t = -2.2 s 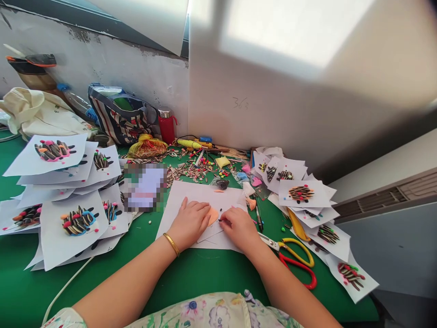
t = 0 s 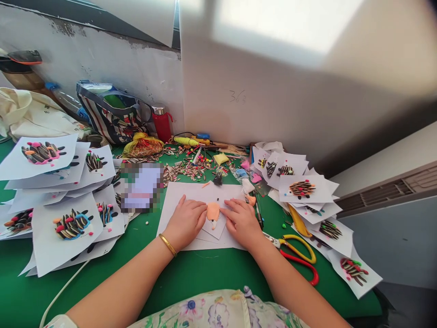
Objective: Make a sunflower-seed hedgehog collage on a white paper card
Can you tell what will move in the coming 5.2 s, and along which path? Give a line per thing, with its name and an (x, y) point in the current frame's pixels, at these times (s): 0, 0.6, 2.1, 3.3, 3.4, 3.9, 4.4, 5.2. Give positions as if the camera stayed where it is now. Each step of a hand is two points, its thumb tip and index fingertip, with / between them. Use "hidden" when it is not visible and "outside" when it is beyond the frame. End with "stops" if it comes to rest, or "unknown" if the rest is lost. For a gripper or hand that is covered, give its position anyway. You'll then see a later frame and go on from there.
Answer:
right hand: (230, 217)/(220, 210) (230, 218)/(220, 210) (230, 217)/(221, 209) (225, 216)/(222, 217) (225, 218)/(221, 218) (224, 220)/(219, 215) (227, 225)/(219, 217) (226, 227)/(219, 218)

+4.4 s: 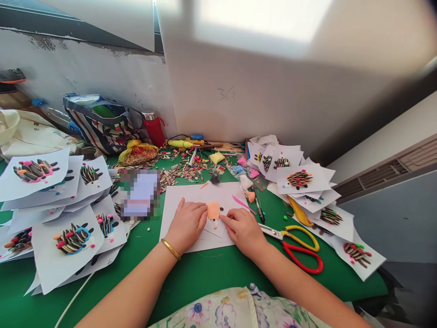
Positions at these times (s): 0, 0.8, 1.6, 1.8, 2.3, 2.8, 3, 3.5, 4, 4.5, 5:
pink plastic clay tool: (239, 201) (239, 201) (239, 201) (239, 201) (236, 200) (230, 203) (227, 204) (223, 207) stops
left hand: (206, 213)/(210, 210) (205, 213)/(211, 209) (206, 213)/(210, 209) (206, 214)/(210, 209) (207, 215)/(210, 210) (225, 230)/(223, 212) (226, 230)/(224, 212) (226, 229)/(224, 212) stops
right hand: (228, 224)/(219, 217) (227, 226)/(220, 217) (227, 226)/(220, 215) (228, 223)/(223, 210) (242, 202)/(242, 203) (235, 203)/(233, 204) (232, 205)/(229, 205) (229, 207)/(226, 207) (230, 207)/(226, 207) (230, 208)/(229, 211) (228, 209)/(228, 213)

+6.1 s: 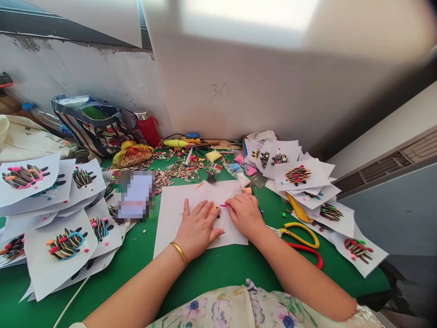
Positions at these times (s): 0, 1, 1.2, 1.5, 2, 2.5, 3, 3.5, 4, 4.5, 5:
pink plastic clay tool: (224, 206) (222, 213) (226, 219) (222, 217) (230, 203) (227, 206) (229, 208) (233, 205) (228, 211) (222, 216) (221, 219)
left hand: (223, 230)/(221, 210) (219, 231)/(221, 214) (218, 230)/(220, 214) (218, 231)/(220, 217) (217, 229)/(219, 207) (207, 215)/(209, 206) stops
right hand: (229, 205)/(226, 205) (227, 212)/(224, 214) (227, 216)/(225, 218) (225, 217)/(225, 219) (237, 203)/(233, 205) (228, 216)/(217, 209) (230, 208)/(230, 206) (238, 206)/(237, 207) (242, 205)/(239, 204) (225, 216)/(224, 217) (225, 219)/(225, 222)

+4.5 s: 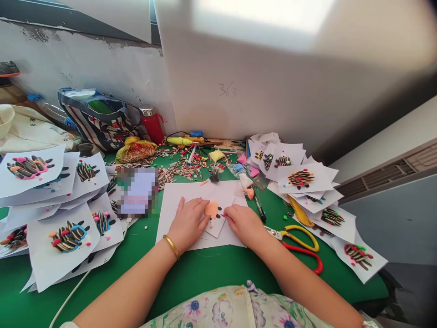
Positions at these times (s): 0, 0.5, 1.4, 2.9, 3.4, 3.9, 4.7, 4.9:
pink plastic clay tool: (223, 216) (223, 218) hidden hidden (230, 204) hidden hidden hidden
right hand: (227, 216)/(225, 216) (226, 218)/(226, 222) (226, 218)/(227, 222) (227, 211)/(226, 212) (236, 206)/(230, 204) (230, 210)/(222, 205) (228, 213)/(217, 205) (227, 216)/(216, 206)

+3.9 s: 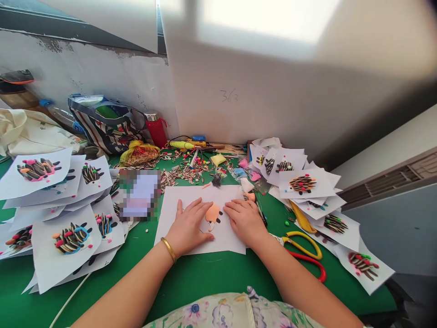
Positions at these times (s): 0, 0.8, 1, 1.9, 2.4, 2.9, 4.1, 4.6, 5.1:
left hand: (212, 236)/(214, 204) (208, 231)/(209, 203) (207, 232)/(209, 203) (207, 231)/(210, 203) (209, 233)/(213, 209) (211, 224)/(210, 205) (156, 169)/(156, 170) unknown

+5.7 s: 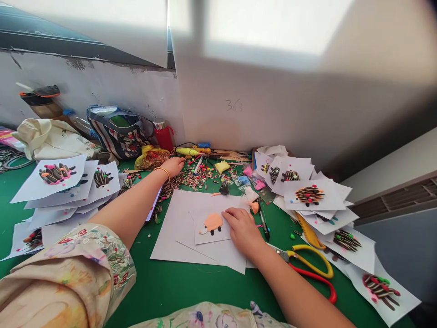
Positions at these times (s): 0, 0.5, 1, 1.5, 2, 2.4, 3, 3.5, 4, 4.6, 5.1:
handful of sunflower seeds: hidden hidden hidden hidden hidden hidden (178, 170) (175, 199) (181, 206) (186, 209) (185, 211)
left hand: (183, 163)/(185, 161) (188, 169)/(185, 163) (187, 167)/(188, 167) (196, 179)/(193, 167) (193, 177)/(189, 171) (195, 169)/(187, 169) (177, 161)/(179, 165) (176, 189)/(174, 193) (183, 195)/(180, 197) (183, 197)/(192, 190) (185, 197)/(192, 193)
right hand: (237, 227)/(222, 214) (237, 227)/(222, 215) (237, 227)/(222, 214) (236, 227)/(222, 215) (236, 227)/(222, 215) (236, 227)/(222, 215) (236, 228)/(222, 218) (234, 227)/(222, 221) (233, 226)/(222, 222) (230, 224)/(221, 218) (188, 207)/(185, 205)

